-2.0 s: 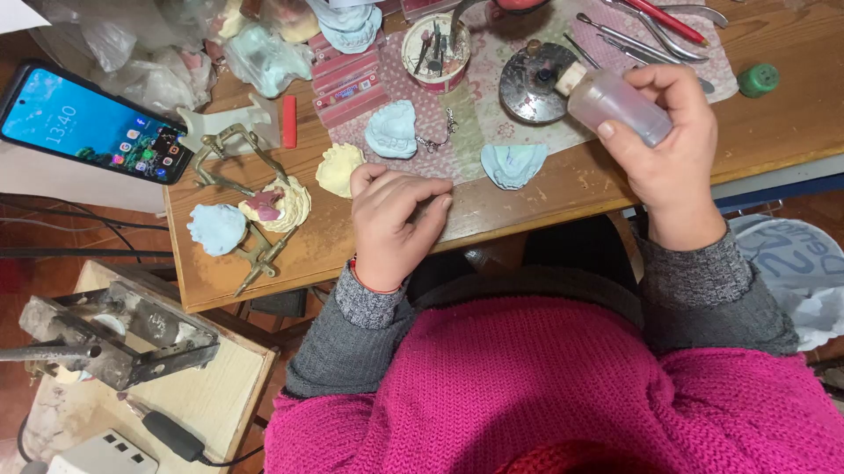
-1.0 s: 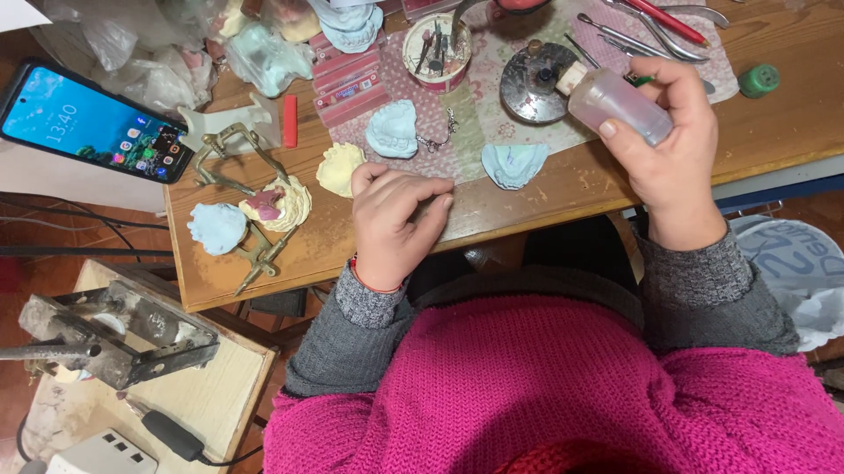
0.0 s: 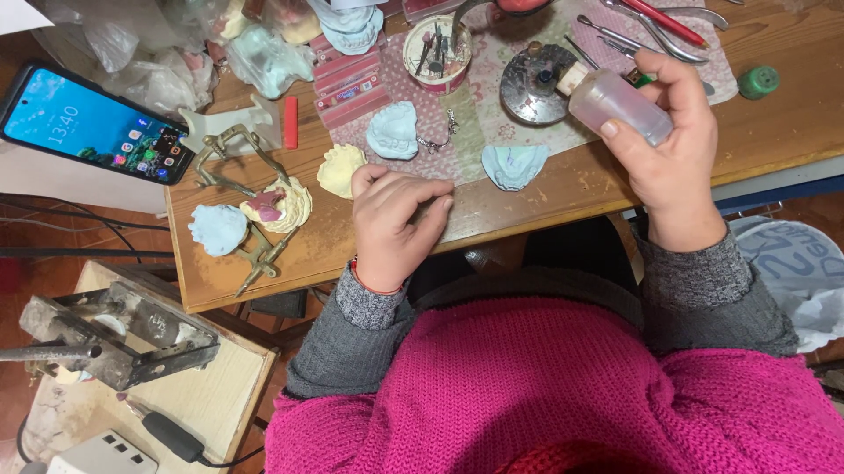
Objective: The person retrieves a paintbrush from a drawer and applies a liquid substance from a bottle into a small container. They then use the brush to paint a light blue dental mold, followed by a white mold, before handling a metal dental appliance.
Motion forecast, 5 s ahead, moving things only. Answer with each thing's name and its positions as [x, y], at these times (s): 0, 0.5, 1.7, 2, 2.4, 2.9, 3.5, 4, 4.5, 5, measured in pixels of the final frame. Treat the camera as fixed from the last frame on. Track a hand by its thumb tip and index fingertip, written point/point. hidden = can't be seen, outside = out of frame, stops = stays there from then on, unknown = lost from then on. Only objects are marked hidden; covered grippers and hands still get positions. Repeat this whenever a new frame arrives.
right hand: [608, 125]/[638, 73] [605, 123]/[629, 78] [607, 123]/[640, 70] [607, 124]/[637, 76] [606, 125]/[630, 86] [605, 125]/[631, 87] [607, 122]/[641, 74] [606, 123]/[640, 76] [605, 124]/[636, 81] [602, 125]/[629, 88]

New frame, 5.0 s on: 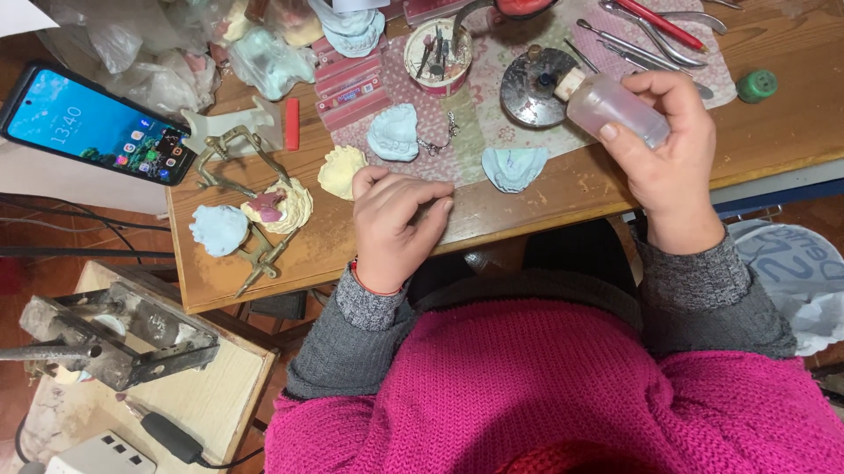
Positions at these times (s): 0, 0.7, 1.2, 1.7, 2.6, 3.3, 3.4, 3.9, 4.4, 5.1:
small clear bottle of pinkish liquid: [613, 111] [615, 108] [616, 110] [670, 84] outside [783, 67] [783, 67] hidden hidden hidden
wooden drawer: hidden hidden hidden hidden hidden hidden hidden [555, 215] [619, 216] [646, 280]
left hand: [450, 199]/[445, 192] [450, 198]/[445, 192] [450, 198]/[445, 191] [451, 198]/[447, 192] [441, 193]/[435, 185] [422, 226]/[419, 221] [424, 235]/[423, 231] [417, 293]/[407, 265] [429, 312]/[412, 273] [469, 329]/[472, 307]
right hand: [604, 127]/[630, 91] [608, 124]/[640, 80] [608, 126]/[646, 70] [691, 104]/[698, 39] [840, 67]/outside [757, 180]/[771, 187] [700, 205]/[704, 222] [618, 222]/[618, 207] [613, 237]/[612, 217] [675, 321]/[668, 304]

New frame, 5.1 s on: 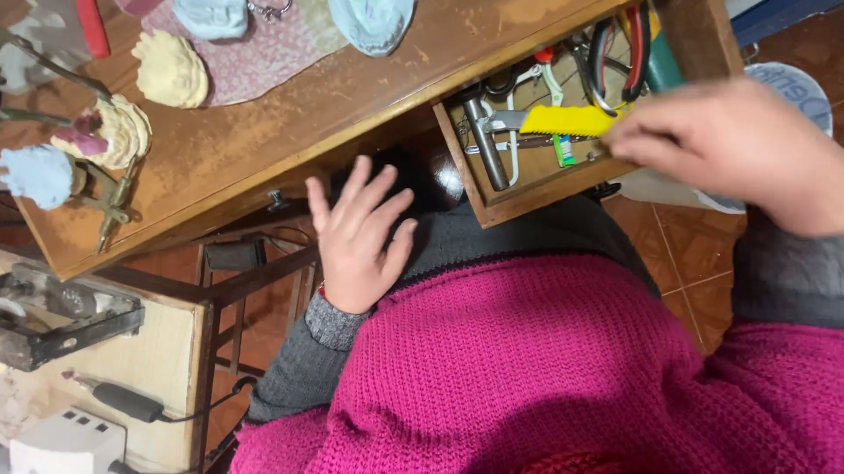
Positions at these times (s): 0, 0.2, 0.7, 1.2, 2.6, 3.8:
wooden drawer: [580, 118] [580, 118] [577, 128] [564, 131] [550, 117] [552, 108]
yellow utility knife: [564, 121] [568, 127] [547, 103] [530, 122] [530, 122] hidden
blue-handled paintbrush: hidden hidden hidden hidden [671, 90] [392, 155]
left hand: [409, 220]/[406, 195] [461, 234]/[464, 207] [505, 253]/[516, 215] [501, 255]/[513, 219] [493, 230]/[502, 210] [284, 168]/[271, 164]
right hand: [625, 164]/[619, 151] [590, 155]/[601, 114] [581, 122]/[596, 104] [582, 146]/[583, 148] [686, 124]/[666, 118] [335, 154]/[325, 142]

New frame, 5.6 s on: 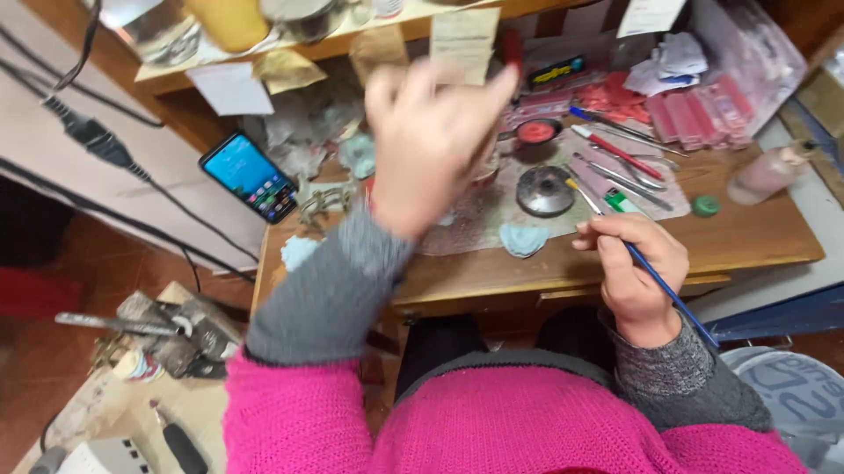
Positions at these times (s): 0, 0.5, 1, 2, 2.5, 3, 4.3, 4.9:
blue-handled paintbrush: [641, 259] [710, 264] [691, 243] hidden hidden [522, 162] [619, 155] [604, 164]
small white cap container: hidden hidden [611, 60] [391, 243] [386, 258] [418, 249] [522, 187] [529, 183]
tall open white plastic bottle: hidden hidden hidden hidden hidden [460, 122] [553, 133] [554, 124]
right hand: [604, 234]/[593, 224] [685, 234]/[670, 225] [665, 220]/[650, 211] unknown

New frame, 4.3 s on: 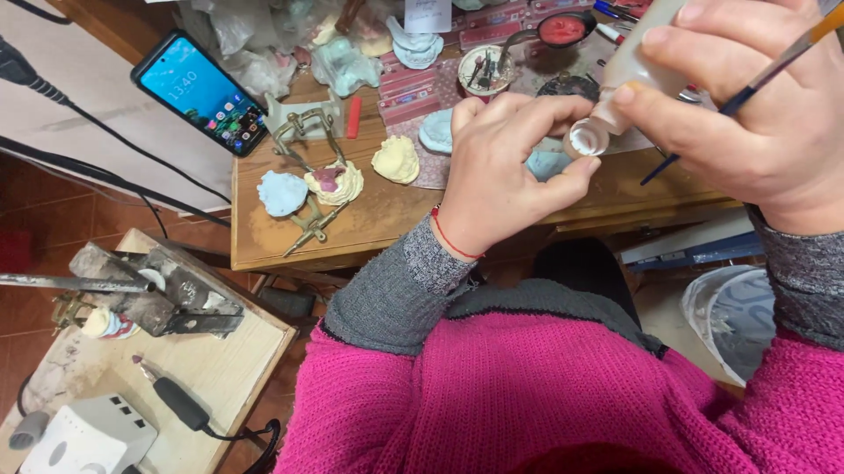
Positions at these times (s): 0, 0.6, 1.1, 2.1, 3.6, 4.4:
blue-handled paintbrush: [741, 97] [714, 109] [710, 119] [705, 125] stops
tall open white plastic bottle: [646, 63] [647, 50] [647, 44] stops
right hand: [644, 107]/[623, 97] [629, 119]/[606, 107] [630, 117]/[596, 115] [637, 117]/[591, 118] [638, 113]/[596, 122] [647, 109]/[596, 120]

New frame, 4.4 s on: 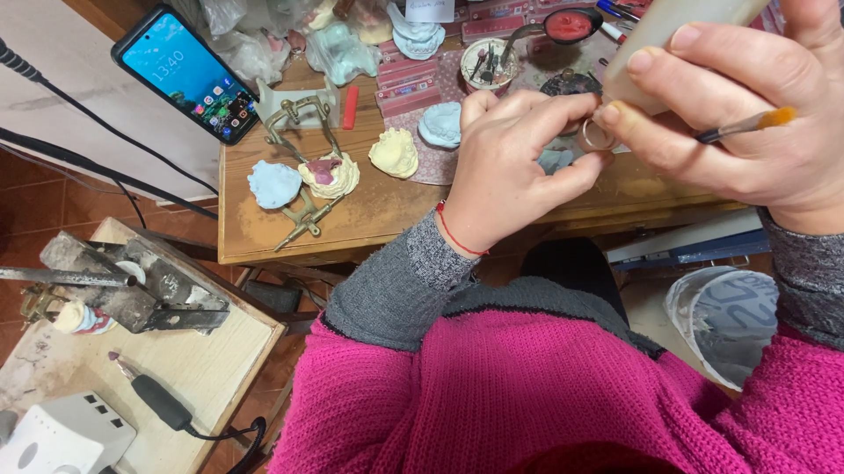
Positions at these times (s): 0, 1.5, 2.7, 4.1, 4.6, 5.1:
blue-handled paintbrush: [715, 133] [707, 136] [706, 137] [710, 136] [734, 105] [732, 131]
small white cap container: [599, 132] [598, 131] [598, 132] [602, 133] [605, 133] [598, 155]
tall open white plastic bottle: [662, 42] [663, 39] [666, 38] [670, 40] [669, 58] [677, 124]
left hand: [595, 158]/[590, 108] [597, 158]/[588, 107] [600, 158]/[590, 108] [601, 156]/[595, 107] [605, 160]/[600, 110] [600, 180]/[596, 137]
right hand: [655, 110]/[605, 120] [645, 111]/[609, 120] [653, 109]/[614, 122] [644, 116]/[609, 118] [645, 114]/[621, 106] [644, 149]/[678, 86]

